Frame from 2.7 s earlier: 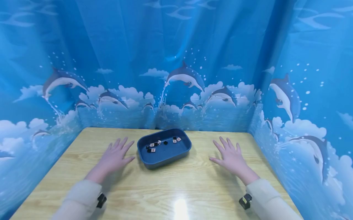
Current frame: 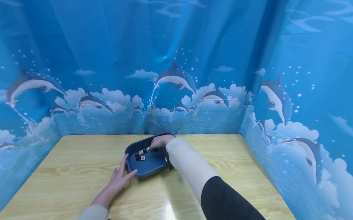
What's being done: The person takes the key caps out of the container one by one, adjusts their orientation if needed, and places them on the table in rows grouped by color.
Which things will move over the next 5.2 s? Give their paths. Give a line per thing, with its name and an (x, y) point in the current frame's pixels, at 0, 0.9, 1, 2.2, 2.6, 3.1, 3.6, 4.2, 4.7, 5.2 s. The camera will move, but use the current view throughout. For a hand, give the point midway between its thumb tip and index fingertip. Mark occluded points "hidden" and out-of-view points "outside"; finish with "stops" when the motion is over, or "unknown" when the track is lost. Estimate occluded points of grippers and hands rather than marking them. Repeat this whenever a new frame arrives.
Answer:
black key cap: hidden (164, 150) (165, 151) (178, 168) (179, 176) stops
right hand: (148, 150) (164, 153) (165, 153) (177, 171) (177, 177) (176, 178) (176, 179) (176, 177) (175, 165) (157, 157)

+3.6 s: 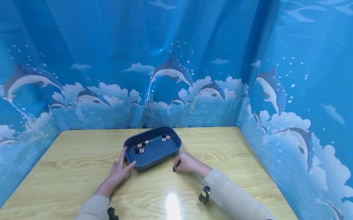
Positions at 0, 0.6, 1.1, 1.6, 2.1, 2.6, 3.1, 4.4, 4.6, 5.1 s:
black key cap: (137, 152) (137, 152) (137, 152) (137, 152) (137, 152) (137, 151) hidden (154, 149) (159, 150) (169, 149)
right hand: (174, 170) (174, 169) (172, 158) (155, 149) (140, 151) (135, 153) (135, 156) (153, 151) (158, 150) (167, 151)

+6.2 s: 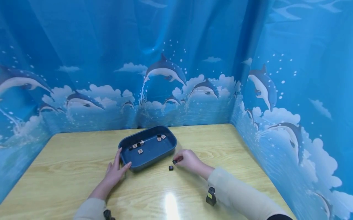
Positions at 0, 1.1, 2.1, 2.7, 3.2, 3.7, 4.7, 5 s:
right hand: (174, 163) (174, 168) (173, 168) (173, 168) (173, 169) (173, 168) (163, 151) (153, 149)

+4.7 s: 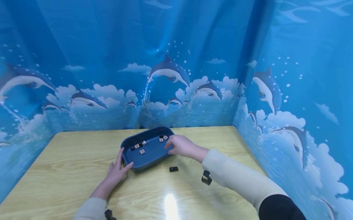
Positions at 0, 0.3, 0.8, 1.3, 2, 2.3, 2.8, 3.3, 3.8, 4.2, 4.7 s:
black key cap: (132, 148) (132, 148) (132, 148) (132, 148) hidden hidden hidden (151, 146) (163, 145) (175, 147) (183, 154)
right hand: (166, 152) (156, 150) (140, 149) (131, 148) (133, 152) (136, 153) (140, 154) (152, 150) (160, 148) (171, 150) (180, 157)

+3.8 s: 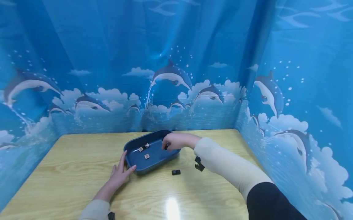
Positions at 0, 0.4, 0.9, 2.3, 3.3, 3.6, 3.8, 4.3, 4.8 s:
black key cap: (166, 147) (178, 150) (186, 156) (183, 170) stops
right hand: (163, 150) (173, 153) (182, 160) (182, 171) stops

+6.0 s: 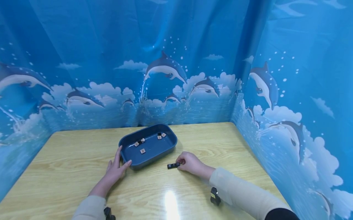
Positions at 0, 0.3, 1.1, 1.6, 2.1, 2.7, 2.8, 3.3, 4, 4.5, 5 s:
black key cap: (140, 142) (140, 142) (140, 142) (140, 142) (140, 142) (139, 143) (139, 143) (144, 146) (156, 145) (165, 141) (177, 143)
right hand: (176, 166) (176, 164) (162, 146) (149, 144) (139, 145) (138, 147) (139, 147) (145, 149) (157, 147) (166, 142) (176, 148)

